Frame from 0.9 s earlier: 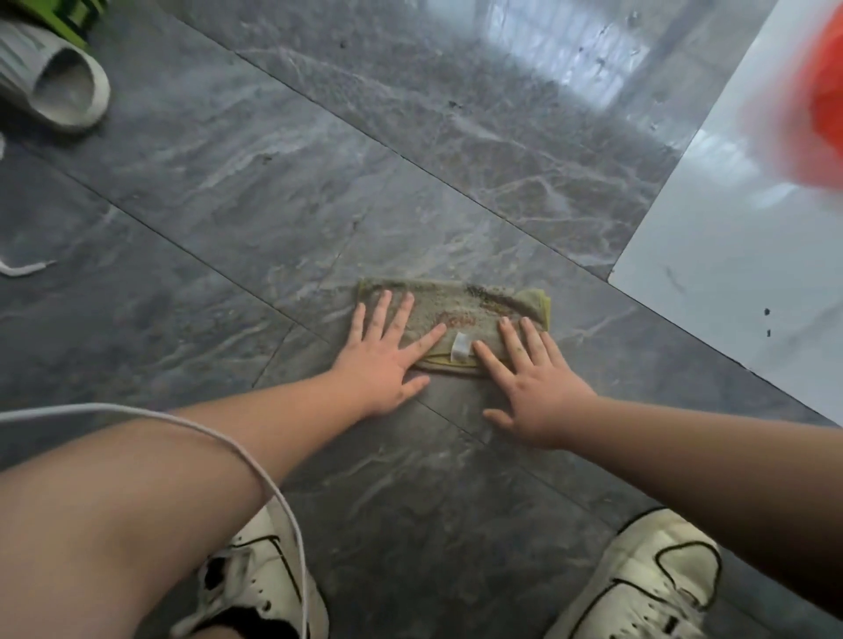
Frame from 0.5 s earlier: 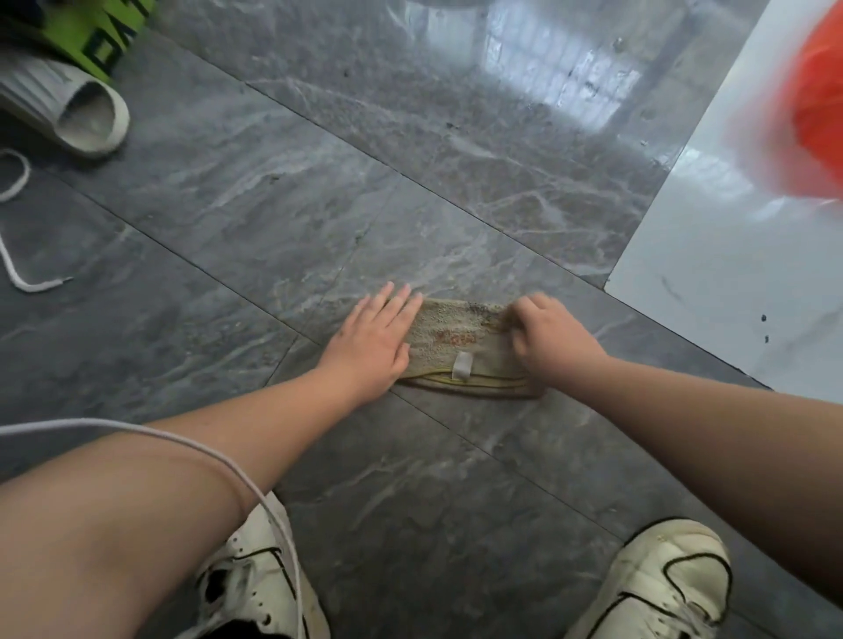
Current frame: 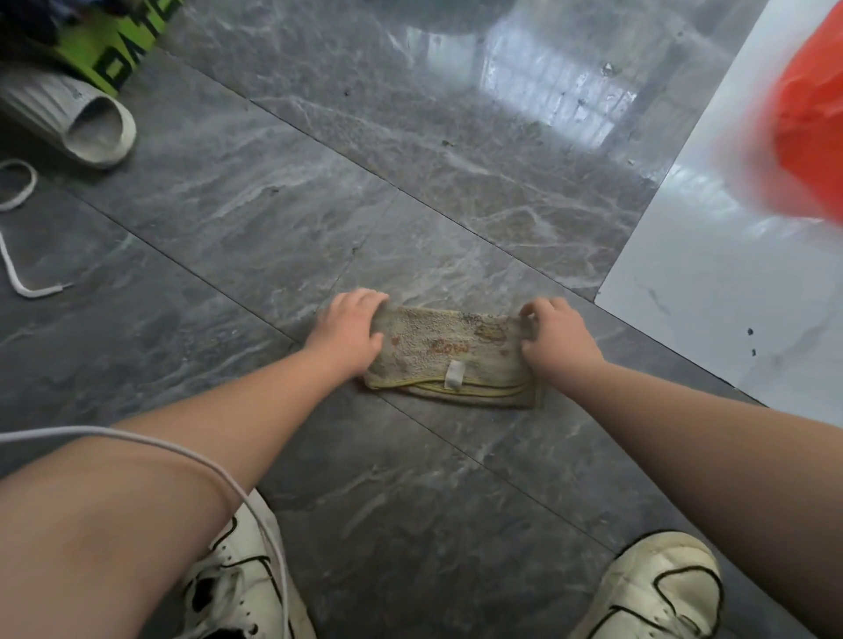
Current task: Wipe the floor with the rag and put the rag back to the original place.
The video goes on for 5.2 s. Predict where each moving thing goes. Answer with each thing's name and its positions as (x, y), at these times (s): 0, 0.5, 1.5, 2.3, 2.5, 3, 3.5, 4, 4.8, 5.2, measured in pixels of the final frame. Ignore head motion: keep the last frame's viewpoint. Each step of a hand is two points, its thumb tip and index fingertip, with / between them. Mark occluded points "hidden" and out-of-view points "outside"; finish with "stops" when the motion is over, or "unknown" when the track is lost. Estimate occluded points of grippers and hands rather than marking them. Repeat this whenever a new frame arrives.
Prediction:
stained olive-green rag: (450, 353) (451, 354) (452, 156) hidden hidden hidden hidden hidden hidden hidden
left hand: (382, 330)/(387, 293) (380, 325)/(382, 314) (279, 104)/(281, 89) unknown
right hand: (534, 340)/(523, 314) (534, 343)/(526, 332) (654, 117)/(609, 109) unknown

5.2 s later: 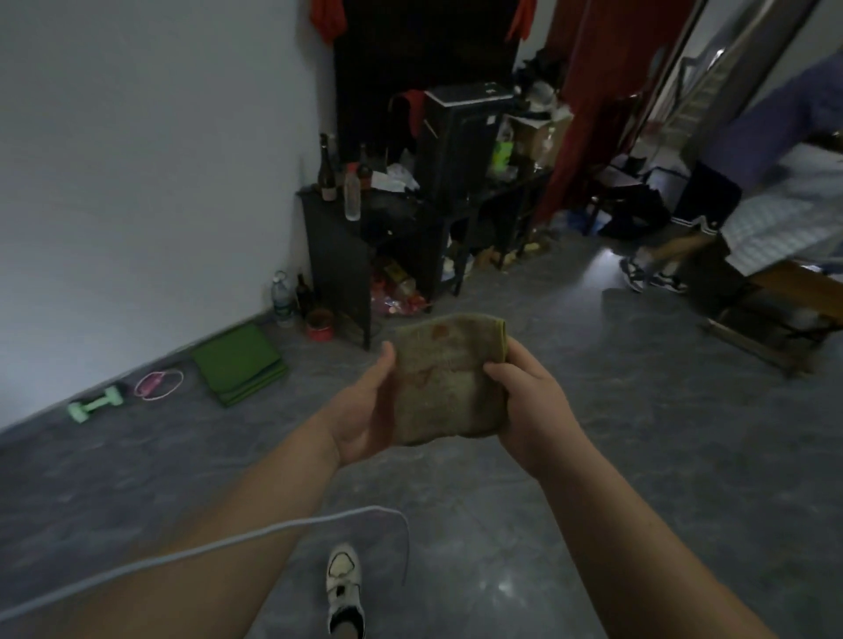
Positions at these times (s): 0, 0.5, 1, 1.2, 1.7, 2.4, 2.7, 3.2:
stained olive-green rag: (449, 378) (389, 252) (393, 204) (387, 191) (373, 202) (372, 226) stops
left hand: (394, 345)/(439, 366) (365, 229)/(377, 233) (384, 203)/(382, 200) (381, 189)/(377, 190) (363, 200)/(362, 201) (362, 228)/(358, 228) (359, 231)/(352, 232) (372, 238)/(355, 224)
right hand: (487, 368)/(471, 335) (414, 224)/(409, 232) (407, 184)/(403, 190) (401, 184)/(395, 186) (386, 197)/(383, 197) (382, 221)/(379, 222) (386, 218)/(376, 211) (386, 226)/(372, 221)

